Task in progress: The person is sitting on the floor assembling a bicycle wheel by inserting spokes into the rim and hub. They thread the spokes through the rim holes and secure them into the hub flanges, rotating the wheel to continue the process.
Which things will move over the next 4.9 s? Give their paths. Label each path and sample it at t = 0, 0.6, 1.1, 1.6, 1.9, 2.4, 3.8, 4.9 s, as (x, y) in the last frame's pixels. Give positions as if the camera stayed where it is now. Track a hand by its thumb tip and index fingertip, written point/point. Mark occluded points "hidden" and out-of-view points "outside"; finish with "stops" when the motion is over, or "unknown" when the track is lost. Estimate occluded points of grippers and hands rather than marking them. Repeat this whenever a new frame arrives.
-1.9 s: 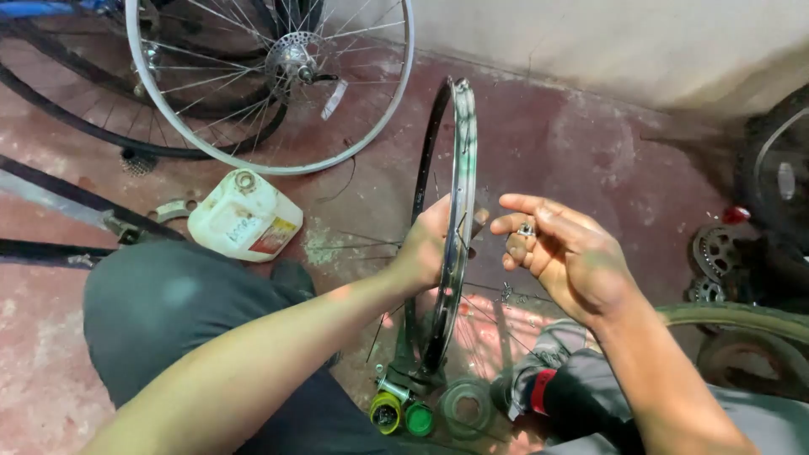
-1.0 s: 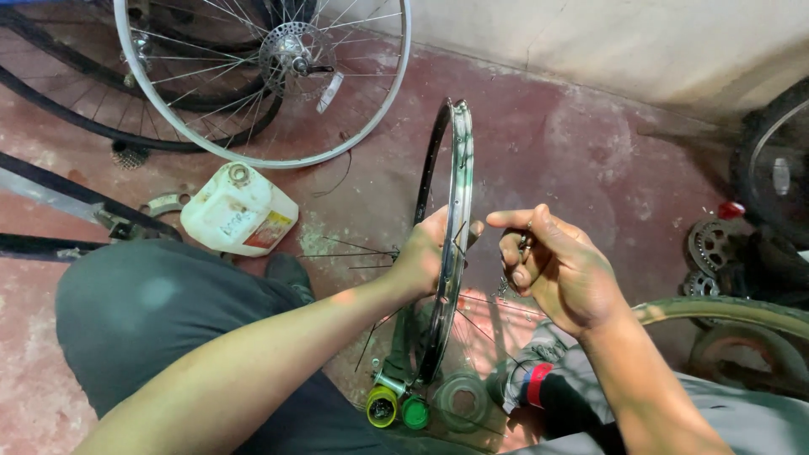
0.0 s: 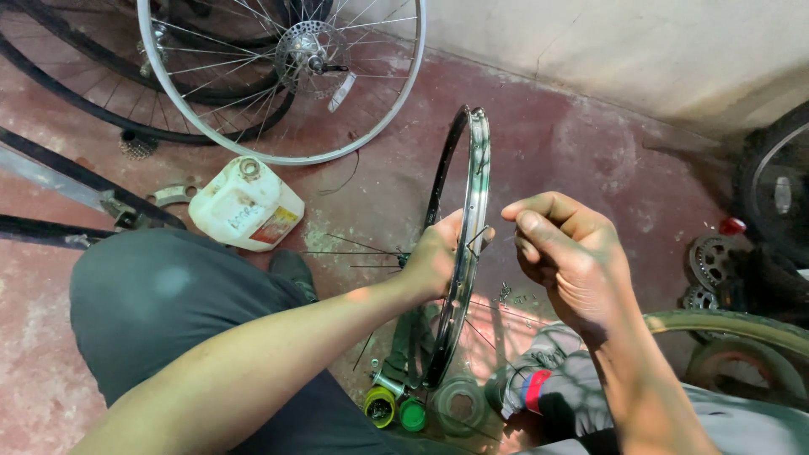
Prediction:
silver spoke nipple: (517, 224) (487, 229) (485, 230) (483, 233) (484, 232) (495, 224) (487, 239) (500, 247)
left hand: (493, 231)/(489, 234) (488, 246)/(490, 236) (487, 249)/(493, 238) (488, 253)/(491, 242) (489, 252)/(493, 242) (489, 238)/(495, 230) (495, 248)/(500, 242) (477, 258)/(500, 237)
right hand: (525, 216)/(509, 214) (490, 227)/(485, 229) (488, 224)/(482, 227) (486, 229)/(486, 233) (485, 228)/(487, 232) (551, 192)/(533, 219) (487, 242)/(487, 239) (548, 226)/(546, 202)

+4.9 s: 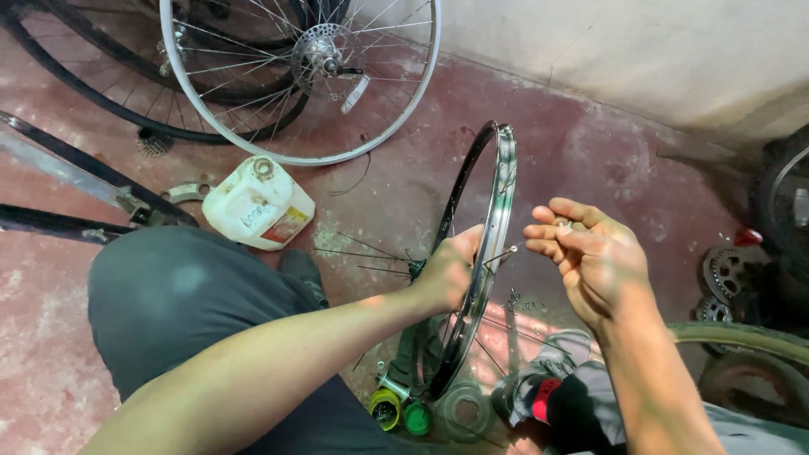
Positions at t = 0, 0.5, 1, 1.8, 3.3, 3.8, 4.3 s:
silver spoke nipple: (511, 250) (510, 256) (511, 260) (512, 265) (521, 302) stops
silver spoke nipple: (564, 227) (557, 220) (554, 214) (549, 206) (542, 203) stops
left hand: (486, 260)/(511, 240) (492, 255)/(512, 245) (514, 301)/(500, 262) (519, 303)/(503, 263) (497, 279)/(506, 280) stops
right hand: (560, 231)/(558, 205) (582, 190)/(545, 194) (561, 217)/(547, 203) (557, 210)/(554, 199) (549, 204)/(541, 196) stops

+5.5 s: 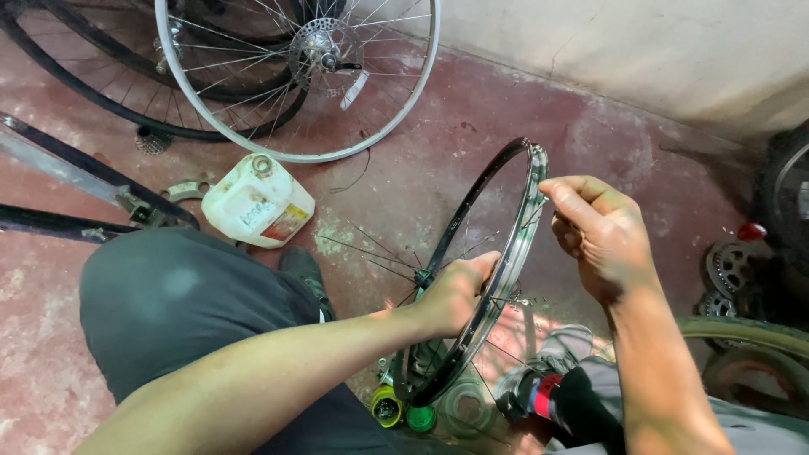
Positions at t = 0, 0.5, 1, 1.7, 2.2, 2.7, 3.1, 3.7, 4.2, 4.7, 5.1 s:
black bicycle rim: (475, 272) (476, 272) (475, 272) (475, 267) (451, 236) (440, 218) (457, 202) (533, 196) (497, 176) (483, 198) (479, 195)
black hub with loose spokes: (425, 278) (426, 279) (424, 277) (427, 270) (470, 273) (467, 265) (477, 251) (505, 247) (483, 233) (478, 248) (480, 248)
silver spoke nipple: (522, 302) (524, 304) (520, 300) (513, 288) (443, 149) (429, 139) (429, 116) (509, 36) (434, 18) (470, 32) (474, 47)
silver spoke nipple: (542, 191) (541, 189) (534, 199) (534, 196) (540, 157) (547, 114) (553, 75) (679, 85) (576, 36) (584, 75) (584, 81)
left hand: (499, 278)/(505, 282) (500, 285)/(509, 284) (501, 279)/(510, 274) (517, 310)/(502, 283) (507, 193)/(492, 215) (516, 193)/(524, 205) (483, 220)/(506, 169) (514, 227)/(515, 208) (518, 163)/(519, 200) (496, 177)/(522, 201) (493, 179)/(521, 206)
right hand: (555, 187)/(547, 187) (542, 185)/(539, 189) (532, 191)/(533, 193) (534, 194)/(535, 190) (503, 250)/(508, 256) (490, 269)/(479, 227) (466, 252)/(474, 260) (503, 225)/(510, 242) (535, 218)/(526, 210) (469, 286)/(462, 273) (465, 307)/(469, 293)

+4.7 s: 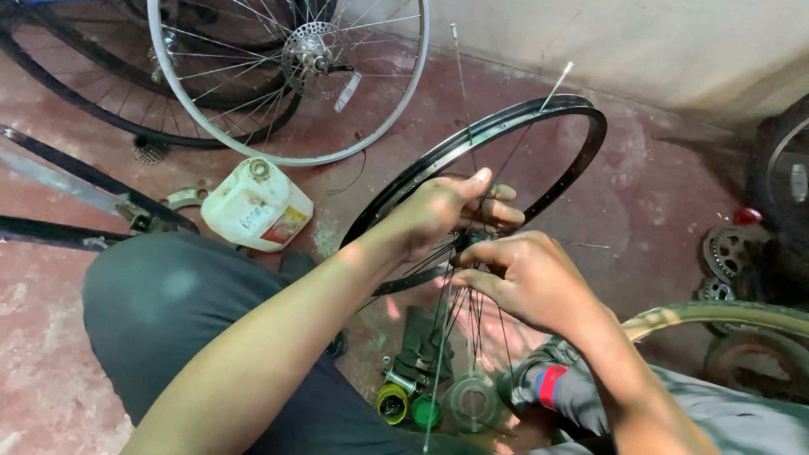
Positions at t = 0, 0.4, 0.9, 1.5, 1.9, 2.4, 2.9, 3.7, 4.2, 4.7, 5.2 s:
black bicycle rim: (474, 193) (470, 190) (482, 200) (478, 196) (455, 198) (460, 181) (460, 176) (486, 158) (484, 166) (468, 166) (472, 173)
black hub with loose spokes: (470, 243) (473, 244) (476, 246) (473, 249) (468, 240) (472, 227) (475, 219) (475, 230) (476, 234) (468, 232) (466, 240)
silver spoke nipple: (454, 30) (459, 45) (461, 48) (470, 41) (440, 32) (401, 20) (399, 19) (396, 16) (406, 19) (415, 12) (443, 27)
silver spoke nipple: (568, 68) (568, 74) (573, 80) (585, 79) (534, 63) (521, 33) hidden hidden (553, 24) (551, 29) (577, 51)
left hand: (485, 172)/(513, 195) (483, 174)/(512, 201) (486, 163)/(518, 200) (491, 231)/(505, 214) (485, 210)/(492, 194) (477, 188)/(497, 181) (477, 177)/(486, 160) (491, 186)/(499, 176) (494, 192)/(505, 183) (486, 191)/(494, 183) (496, 207)/(502, 197)
right hand: (462, 281)/(455, 268) (461, 302)/(464, 289) (475, 270)/(472, 258) (500, 202)/(507, 209) (501, 227)/(501, 212) (503, 241)/(489, 232) (496, 225)/(489, 215) (537, 192)/(532, 197) (519, 205)/(523, 212) (517, 219)/(517, 215) (499, 203)/(495, 206)

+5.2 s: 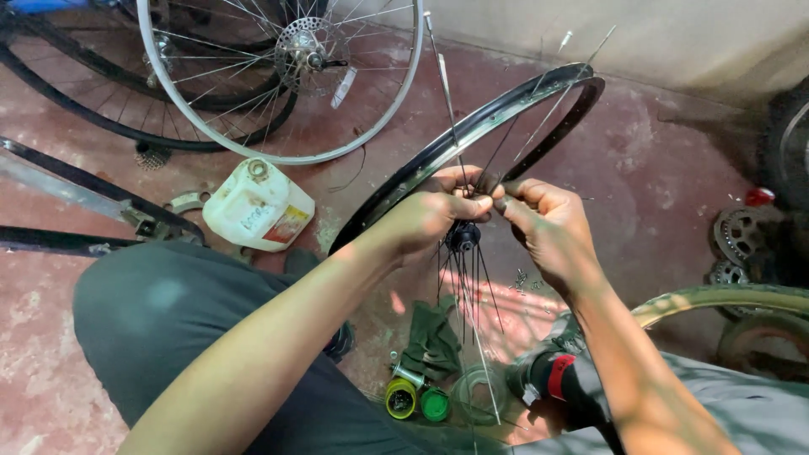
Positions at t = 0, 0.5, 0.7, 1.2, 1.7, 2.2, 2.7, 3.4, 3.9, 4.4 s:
black bicycle rim: (465, 168) (473, 171) (461, 160) (461, 173) (458, 179) (463, 185) (458, 184) (459, 185) stops
silver spoke nipple: (427, 20) (438, 33) (426, 24) (418, 24) (406, 13) (389, 8) (386, 8) (404, 9) (413, 23) (420, 18)
silver spoke nipple: (566, 38) (580, 47) (567, 37) (554, 44) (541, 36) (525, 20) (525, 25) (532, 31) (542, 50) (544, 47)
left hand: (491, 202)/(497, 192) (483, 206)/(492, 192) (479, 204)/(486, 186) (486, 203)/(492, 196) (489, 193)/(488, 190) (495, 173)/(494, 173) (494, 178)/(487, 179) (492, 178)/(487, 182) (499, 192)/(495, 196) (493, 180)/(492, 188)
right hand: (494, 197)/(491, 201) (477, 231)/(475, 227) (472, 233)/(471, 237) (476, 248)/(474, 247) (487, 238)/(484, 229) (500, 229)/(491, 228) (493, 223)/(486, 228) (486, 216)/(492, 230) (480, 227)/(488, 227) (484, 211)/(489, 221)

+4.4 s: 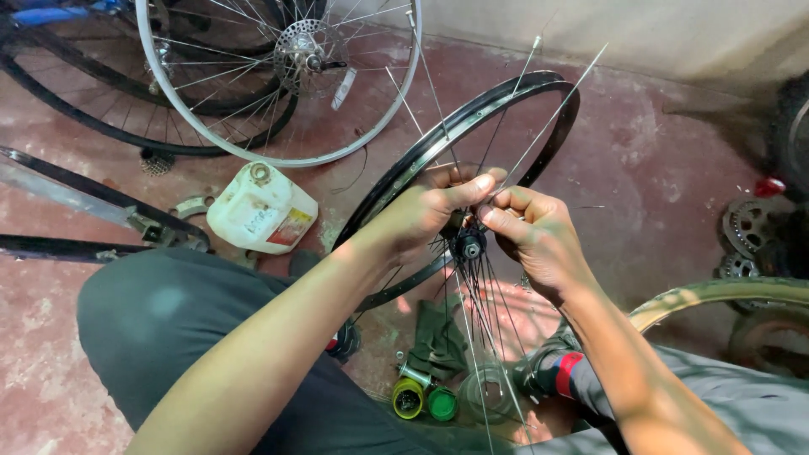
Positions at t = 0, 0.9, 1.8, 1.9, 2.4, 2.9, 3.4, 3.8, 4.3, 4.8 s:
black bicycle rim: (455, 190) (445, 191) (471, 165) (468, 156) (457, 170) (448, 180) stops
black hub with loose spokes: (469, 243) (471, 240) (451, 233) (451, 232) (451, 228) (452, 238) (458, 236) stops
silver spoke nipple: (410, 18) hidden hidden hidden hidden hidden (372, 18) (363, 24) (364, 26) (370, 26)
silver spoke nipple: (536, 42) (573, 63) (543, 35) (547, 26) (524, 30) (502, 33) (491, 31) stops
left hand: (488, 178)/(488, 186) (478, 181)/(474, 166) (476, 177)/(473, 190) (477, 172)/(474, 182) (473, 163)/(463, 171) stops
right hand: (481, 210)/(486, 219) (481, 208)/(486, 227) (486, 235)/(482, 233) (480, 238)/(472, 229) (472, 242)/(470, 235) (476, 252)/(485, 261) (501, 246)/(519, 255) (493, 236)/(521, 257) (491, 230)/(523, 257) (489, 228)/(527, 257)

